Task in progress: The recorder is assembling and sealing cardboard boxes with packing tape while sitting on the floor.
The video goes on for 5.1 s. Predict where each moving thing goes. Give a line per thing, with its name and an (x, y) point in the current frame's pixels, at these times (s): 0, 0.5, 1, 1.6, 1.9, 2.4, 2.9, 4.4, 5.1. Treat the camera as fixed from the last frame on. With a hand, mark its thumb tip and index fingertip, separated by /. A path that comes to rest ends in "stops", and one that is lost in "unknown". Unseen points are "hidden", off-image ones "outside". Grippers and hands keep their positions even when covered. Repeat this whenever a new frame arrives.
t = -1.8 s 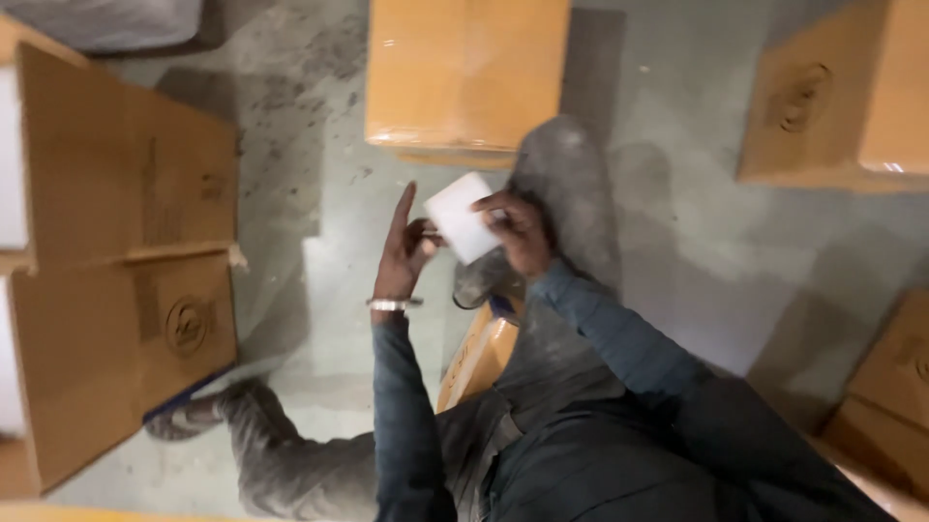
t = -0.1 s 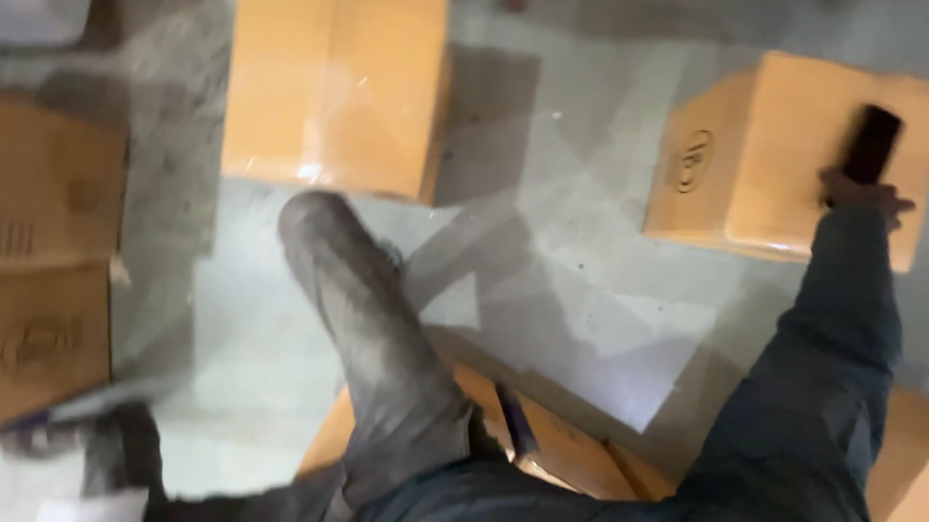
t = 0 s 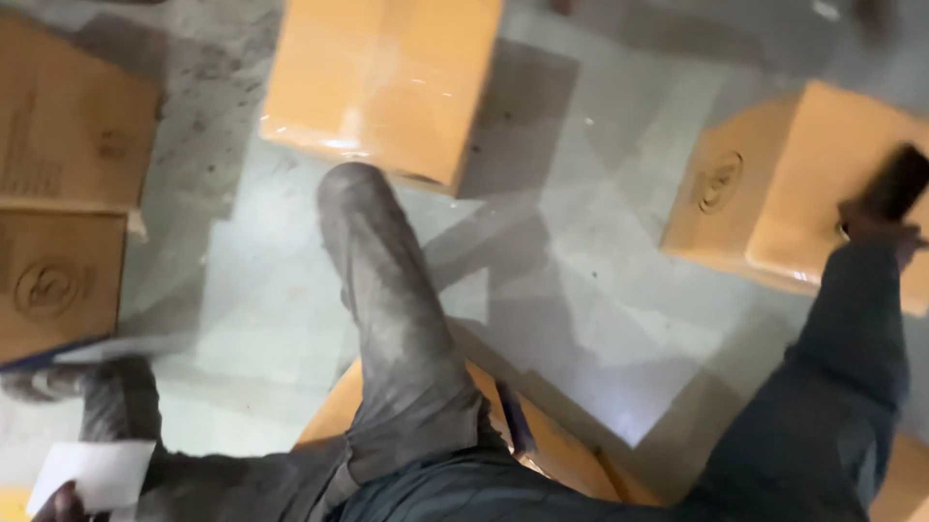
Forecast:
roll of clear packing tape: (93, 480) (138, 458) (155, 486) (166, 499) (167, 511) (253, 420) (255, 404) (170, 480) (177, 476)
smartphone with colorful case: (890, 188) (740, 129) (408, 89) (398, 20) (359, 0) (279, 72) stops
open cardboard box with logo: (58, 283) (58, 283) (58, 283) (58, 283) (58, 283) (58, 283) (151, 292) (243, 294) (234, 298)
white foam sheet: outside outside outside outside outside hidden hidden (120, 428) (99, 449)
left hand: (66, 472)/(78, 463) (124, 475)/(129, 466) (153, 512)/(156, 499) outside/(173, 511) outside/(177, 521) (246, 424)/(240, 419) (254, 400)/(252, 395) (183, 446)/(166, 469) (186, 443)/(173, 462)
right hand: (841, 207)/(925, 232) (712, 162)/(741, 157) (477, 103)/(411, 116) (427, 61)/(455, 20) (398, 32)/outside (153, 263)/(85, 246) (79, 333)/(73, 319) (270, 333)/(190, 314) (255, 343)/(185, 319)

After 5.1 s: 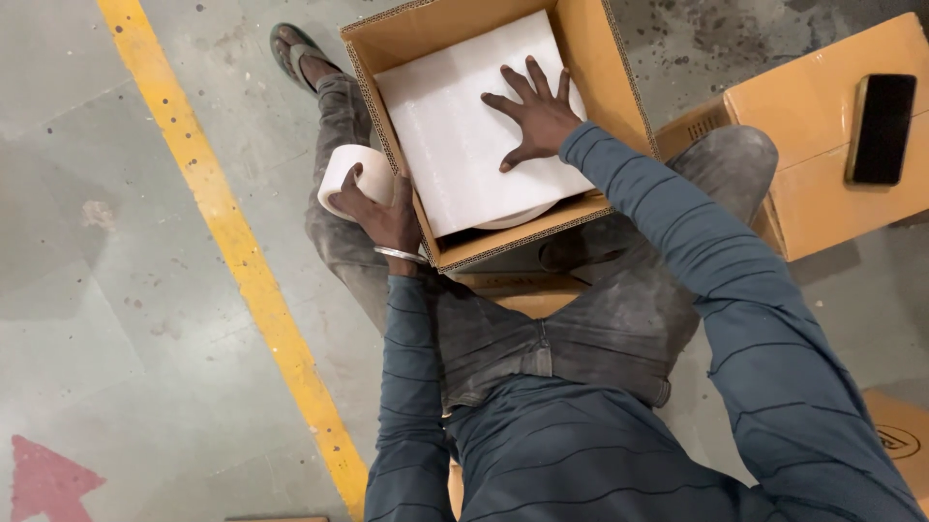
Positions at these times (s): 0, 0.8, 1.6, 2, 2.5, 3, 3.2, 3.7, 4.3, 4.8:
roll of clear packing tape: (356, 180) (354, 182) (349, 180) (360, 205) (465, 251) (498, 256) (482, 258) (475, 127) (479, 143) (487, 107)
open cardboard box with logo: (496, 123) (497, 127) (484, 118) (485, 128) (535, 125) (521, 100) stops
white foam sheet: (482, 123) (481, 135) (477, 123) (477, 123) (477, 123) (477, 123) (505, 105) (523, 116) (513, 117) (513, 117)
left hand: (405, 172)/(359, 165) (404, 172)/(357, 166) (397, 170)/(351, 166) (416, 181)/(366, 186) (496, 268)/(491, 244) (515, 314)/(526, 282) (496, 325)/(507, 286) (491, 174)/(503, 147) (491, 164)/(496, 145) (486, 142)/(417, 94)
right hand: (505, 174)/(487, 97) (509, 176)/(490, 101) (544, 123)/(553, 46) (581, 76)/(595, 33) (543, 6)/outside (479, 101)/(453, 33) (501, 154)/(468, 79) (512, 135)/(476, 87) (499, 89)/(493, 70) (508, 140)/(508, 93)

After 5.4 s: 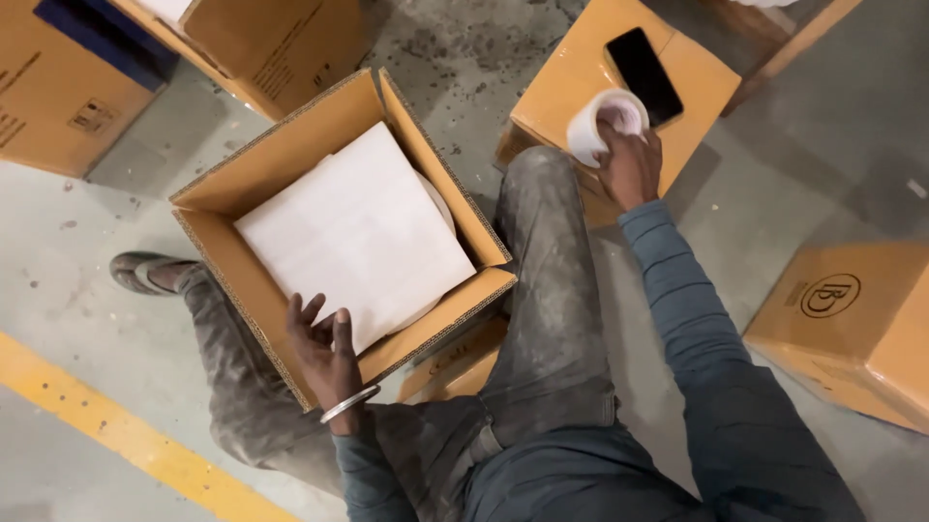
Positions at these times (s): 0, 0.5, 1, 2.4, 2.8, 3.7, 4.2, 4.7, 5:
roll of clear packing tape: (607, 128) (583, 124) stops
white foam sheet: (356, 239) (356, 239) (357, 260) (360, 273) (355, 258) (351, 251) stops
left hand: (342, 312)/(294, 298) (362, 286)/(313, 257) (350, 258)/(292, 207) (342, 255)/(315, 220) (370, 263)/(334, 239) (365, 258)/(331, 234) (362, 257)/(318, 237) (358, 268)/(293, 264) (358, 265)/(297, 261)
right hand: (595, 151)/(596, 128) (468, 135)/(456, 98) (359, 235)/(320, 183) (340, 246)/(321, 213) (346, 244)/(331, 211) (360, 231)/(352, 195) (354, 227)/(347, 190) (354, 234)/(345, 196) (327, 219)/(320, 178)

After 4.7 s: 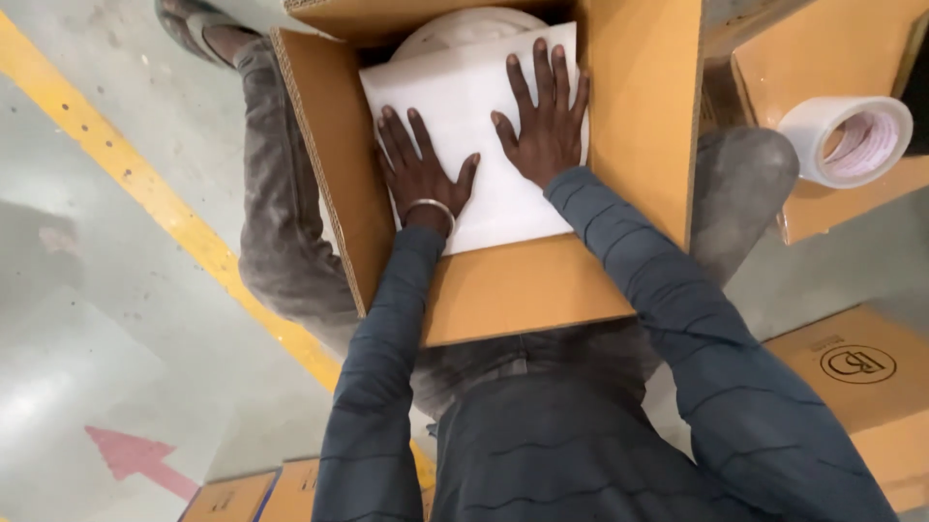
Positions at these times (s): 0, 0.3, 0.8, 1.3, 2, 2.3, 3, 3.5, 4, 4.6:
white foam sheet: (479, 139) (481, 139) (482, 154) (485, 139) (483, 141) (481, 133) (482, 129) (483, 129) (484, 130) (486, 164)
right hand: (494, 122)/(511, 67) (473, 85)/(494, 23) (461, 82)/(475, 27) (407, 98)/(433, 41) (534, 142)/(600, 92) (535, 145)/(597, 93) (532, 178)/(593, 122) (539, 174)/(594, 114) (538, 168)/(587, 101) (526, 242)/(487, 186)

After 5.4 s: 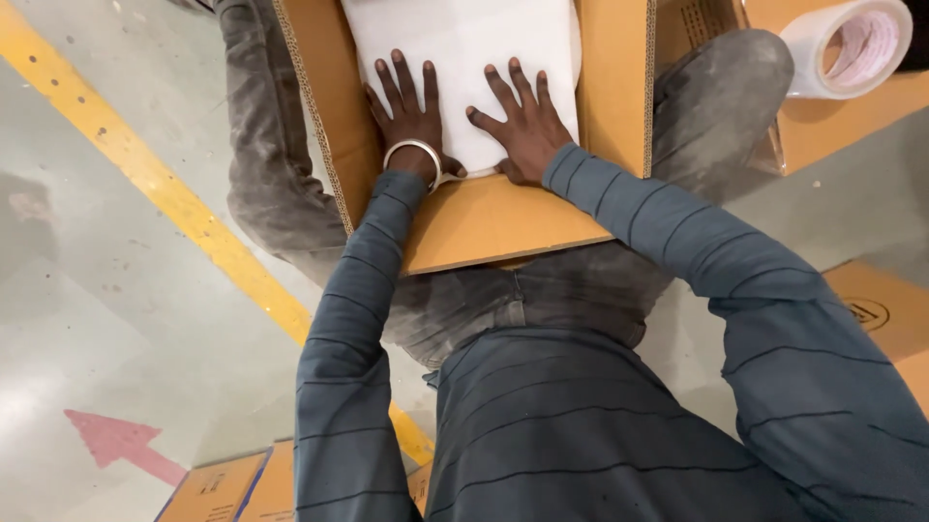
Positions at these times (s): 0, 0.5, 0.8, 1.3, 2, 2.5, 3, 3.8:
open cardboard box with logo: (472, 104) (472, 104) (472, 104) (472, 104) (472, 104) (488, 58) (480, 59) (483, 50)
white foam sheet: (467, 73) (470, 63) (474, 60) (478, 66) (478, 73) (467, 23) stops
left hand: (463, 174)/(423, 58) (451, 116)/(432, 62) (443, 119)/(434, 55) (446, 128)/(442, 68) (499, 277)/(493, 206) (483, 108)/(420, 24) (471, 114)/(418, 37) (471, 62)/(443, 10)
right hand: (504, 166)/(471, 109) (503, 167)/(469, 113) (489, 163)/(466, 96) (482, 130)/(431, 10) (480, 129)/(427, 7) (487, 65)/(435, 6) (439, 48)/(431, 15) outside

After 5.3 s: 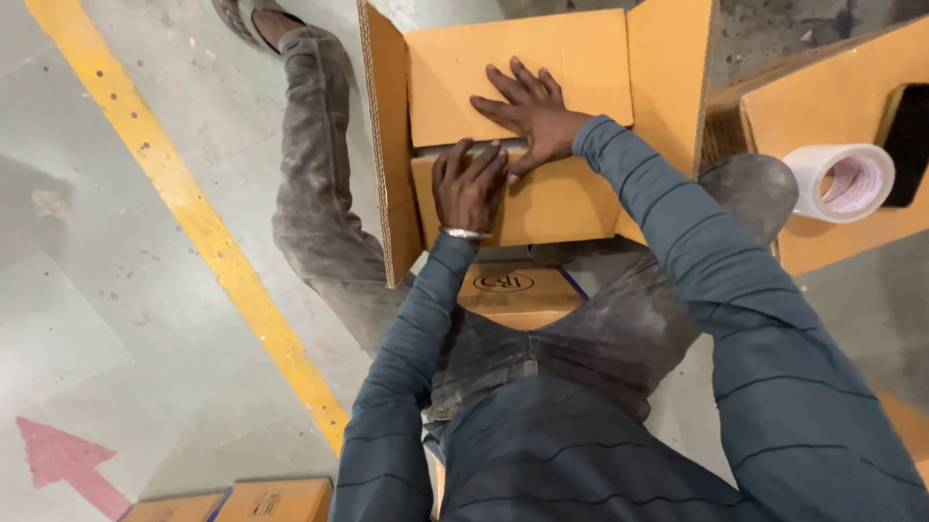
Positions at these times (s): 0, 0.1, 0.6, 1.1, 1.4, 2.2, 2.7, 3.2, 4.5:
open cardboard box with logo: (525, 133) (530, 124) (526, 125) (530, 131) (539, 149) (532, 183) (526, 181) (532, 172) (539, 115)
left hand: (508, 166)/(501, 147) (507, 154)/(491, 123) (493, 137)/(471, 94) (492, 135)/(469, 92) (497, 137)/(478, 91) (518, 121)/(496, 73) (512, 120)/(497, 76) (515, 116)/(499, 76) (430, 87)/(410, 49)
right hand: (511, 181)/(476, 96) (512, 182)/(476, 93) (487, 155)/(475, 86) (511, 52)/(522, 6) (530, 61)/(559, 25) (537, 140)/(540, 110) (530, 136)/(529, 112) (528, 151)/(528, 125) (487, 110)/(485, 84)

